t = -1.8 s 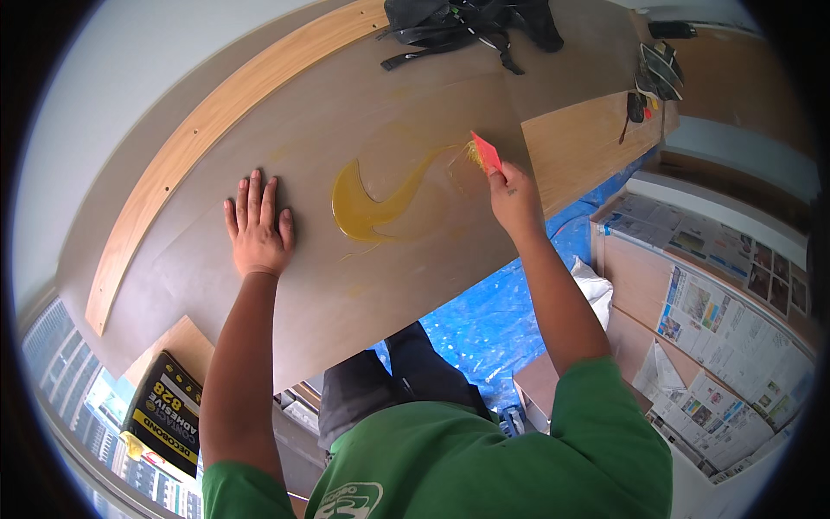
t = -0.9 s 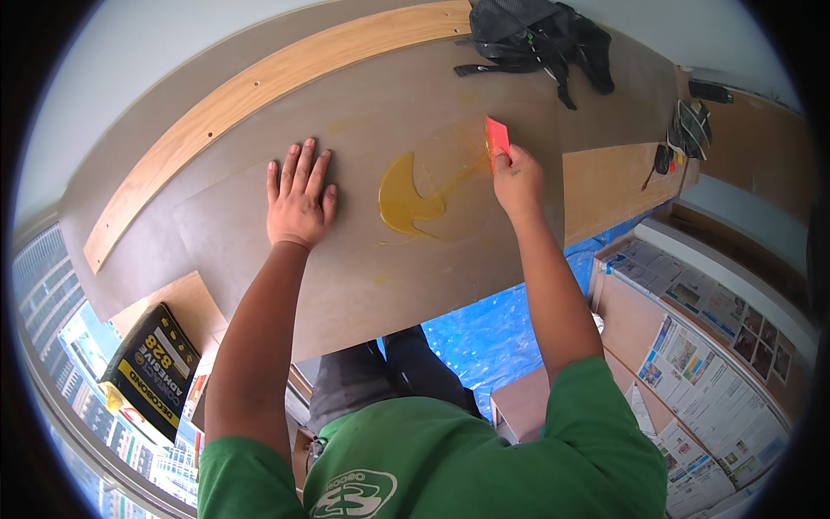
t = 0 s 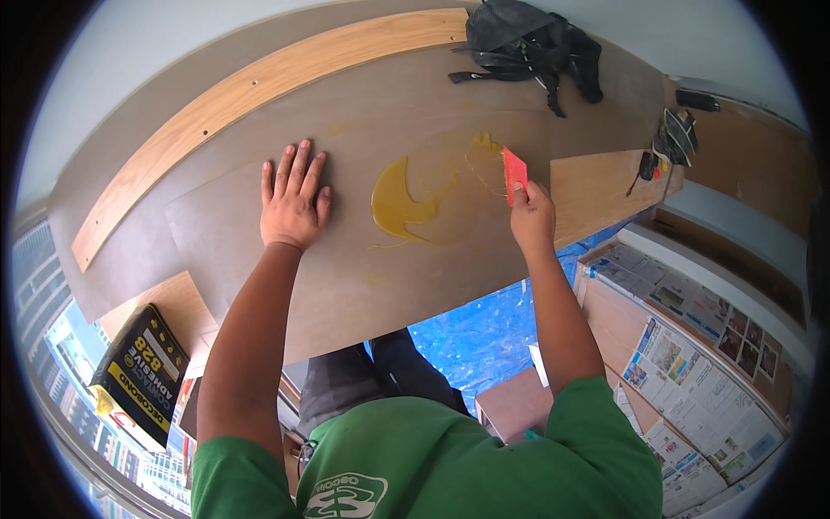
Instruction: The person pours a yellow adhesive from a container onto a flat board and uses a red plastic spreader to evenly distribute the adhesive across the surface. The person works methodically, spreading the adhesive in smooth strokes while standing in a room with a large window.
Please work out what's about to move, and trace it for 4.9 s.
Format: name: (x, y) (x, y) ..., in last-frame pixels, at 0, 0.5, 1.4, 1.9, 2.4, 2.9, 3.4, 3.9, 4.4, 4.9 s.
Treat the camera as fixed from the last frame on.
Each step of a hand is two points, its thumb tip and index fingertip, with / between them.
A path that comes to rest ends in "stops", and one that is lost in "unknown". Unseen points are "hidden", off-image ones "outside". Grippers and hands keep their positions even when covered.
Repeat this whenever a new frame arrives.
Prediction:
red plastic spreader: (515, 174) (483, 158) (502, 133) (464, 136) (481, 130) (512, 161) (520, 138) (493, 133) (446, 136) (437, 140)
right hand: (513, 189)/(515, 189) (497, 164)/(497, 169) (507, 145)/(508, 145) (472, 152)/(474, 152) (485, 151)/(486, 143) (511, 174)/(514, 178) (523, 146)/(526, 152) (499, 147)/(501, 149) (455, 150)/(459, 155) (446, 153)/(451, 160)

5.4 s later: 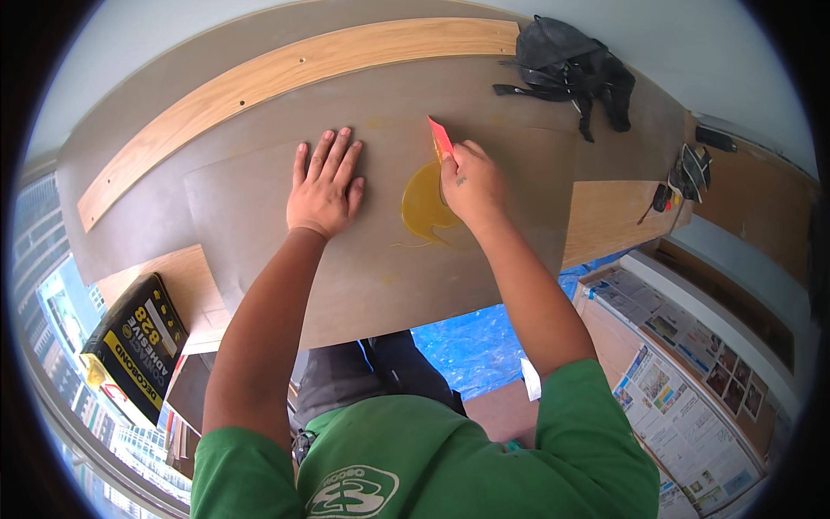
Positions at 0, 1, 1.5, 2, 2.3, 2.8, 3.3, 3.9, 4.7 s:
red plastic spreader: (441, 140) (478, 220) (489, 188) (359, 176) (431, 170) (446, 159) (464, 147) (367, 154) (385, 188)
left hand: (356, 180)/(355, 143) (342, 181)/(337, 158) (261, 226)/(248, 198) (267, 225)/(250, 195) stops
right hand: (448, 158)/(452, 164) (494, 238)/(496, 221) (490, 204)/(491, 203) (373, 194)/(381, 202) (445, 184)/(450, 174) (445, 163)/(449, 170) (465, 153)/(469, 160) (371, 161)/(381, 166) (407, 208)/(399, 190)

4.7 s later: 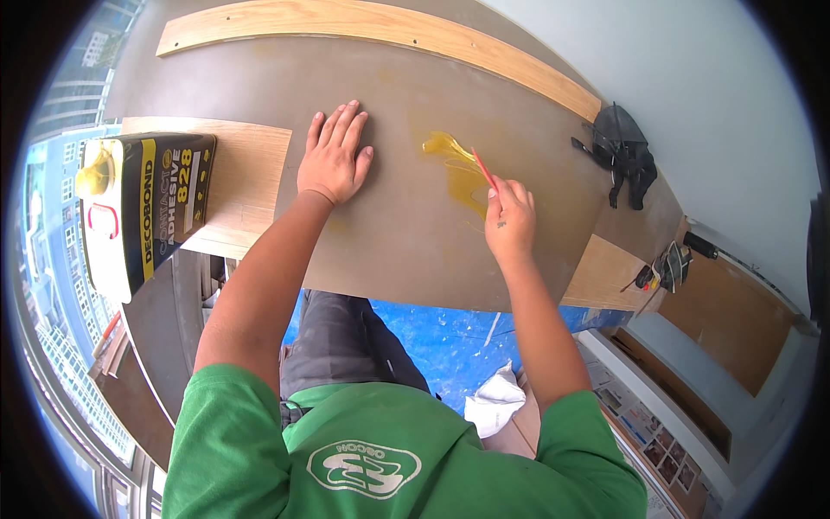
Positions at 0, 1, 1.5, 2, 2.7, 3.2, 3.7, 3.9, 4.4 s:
red plastic spreader: (485, 171) (474, 158) (464, 153) (411, 153) (476, 151) (430, 192) (412, 255) (425, 248) (522, 129)
small grey-brown laminate sheet: (456, 189) (454, 193) (454, 202) (451, 215) (458, 210) (457, 209) (451, 217) stops
left hand: (366, 147)/(363, 112) (313, 140)/(292, 134) (328, 126)/(324, 124) (323, 143)/(338, 109) (321, 146)/(344, 113) (321, 145)/(343, 112) (319, 150)/(341, 120) (317, 152)/(339, 121) (315, 158)/(338, 130)
right hand: (496, 194)/(495, 178) (474, 162)/(471, 170) (469, 160)/(467, 171) (427, 157)/(427, 165) (478, 154)/(477, 161) (443, 210)/(447, 192) (409, 280)/(413, 253) (437, 274)/(437, 254) (530, 128)/(530, 121)

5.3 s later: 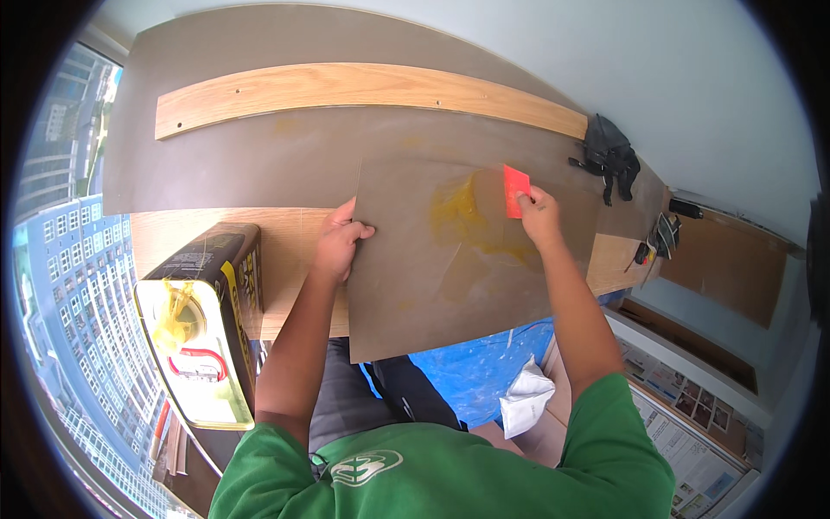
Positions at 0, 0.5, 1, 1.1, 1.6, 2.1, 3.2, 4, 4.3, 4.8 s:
red plastic spreader: (516, 191) (471, 179) (429, 171) (453, 159) (476, 204) (472, 187) (395, 166) (443, 188) (417, 214) (438, 187)
right hand: (519, 193)/(518, 189) (476, 181)/(475, 183) (443, 171)/(445, 174) (460, 171)/(458, 171) (482, 225)/(482, 209) (479, 187)/(477, 196) (404, 161)/(414, 176) (449, 206)/(447, 188) (435, 232)/(426, 213) (449, 184)/(451, 199)

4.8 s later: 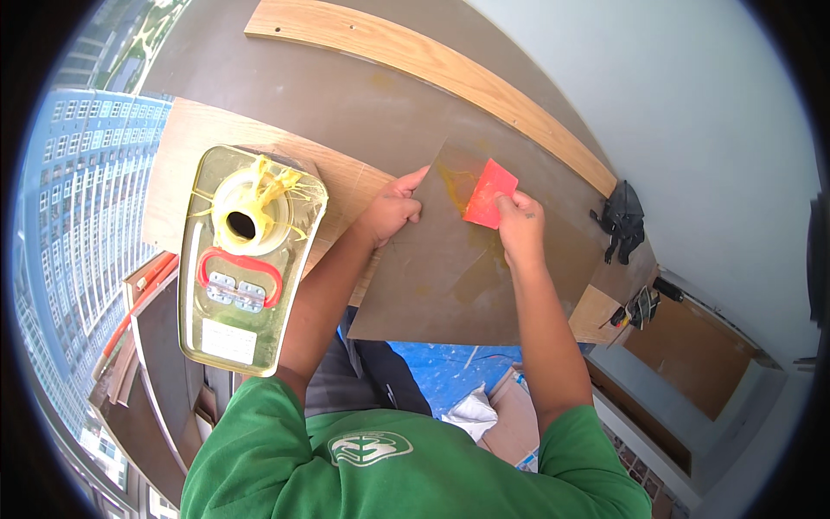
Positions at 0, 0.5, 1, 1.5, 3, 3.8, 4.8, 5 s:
red plastic spreader: (490, 195) (475, 157) (479, 137) (482, 244) (539, 231) (461, 179) (425, 187) (412, 225)
left hand: (416, 217)/(444, 168) (422, 215)/(445, 167) (421, 213)/(445, 166) (410, 198)/(415, 159) (378, 235)/(383, 215) (388, 241)/(393, 221) (362, 306)/(357, 300) (364, 307)/(367, 304)
right hand: (501, 196)/(498, 209) (487, 153)/(485, 170) (491, 133)/(479, 134) (480, 269)/(488, 246) (538, 238)/(535, 237) (467, 182)/(464, 184) (450, 202)/(435, 191) (445, 238)/(429, 226)

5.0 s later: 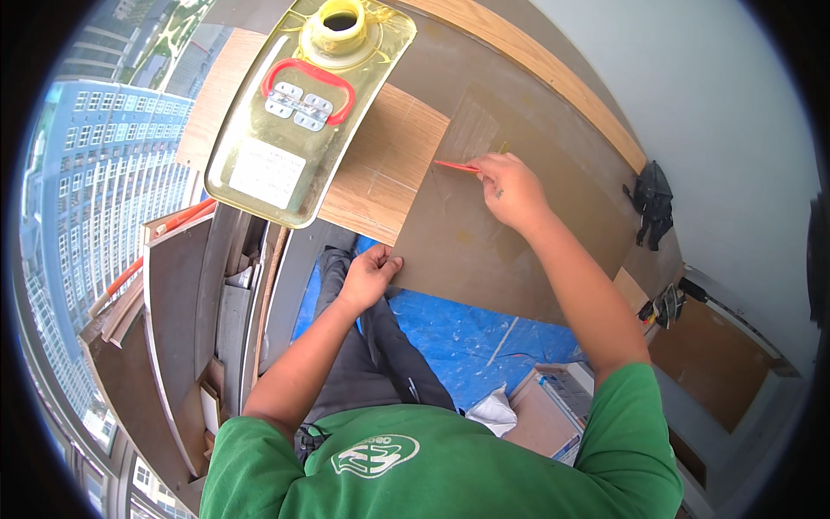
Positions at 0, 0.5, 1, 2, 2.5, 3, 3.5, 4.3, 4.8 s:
red plastic spreader: (458, 166) (518, 146) (463, 207) (460, 155) (459, 199) (509, 159) (438, 249) (463, 232) (453, 200)
left hand: (400, 259)/(403, 257) (400, 257)/(403, 258) (399, 256)/(403, 258) (400, 256)/(403, 259) (400, 257)/(403, 257) (392, 268)/(399, 262) (389, 269)/(398, 264) (382, 275)/(395, 264) (383, 284)/(399, 260)
right hand: (491, 180)/(475, 168) (531, 163)/(525, 149) (484, 225)/(475, 209) (483, 174)/(468, 156) (477, 221)/(466, 197) (520, 180)/(514, 161) (462, 269)/(446, 250) (466, 251)/(465, 233) (457, 214)/(456, 208)

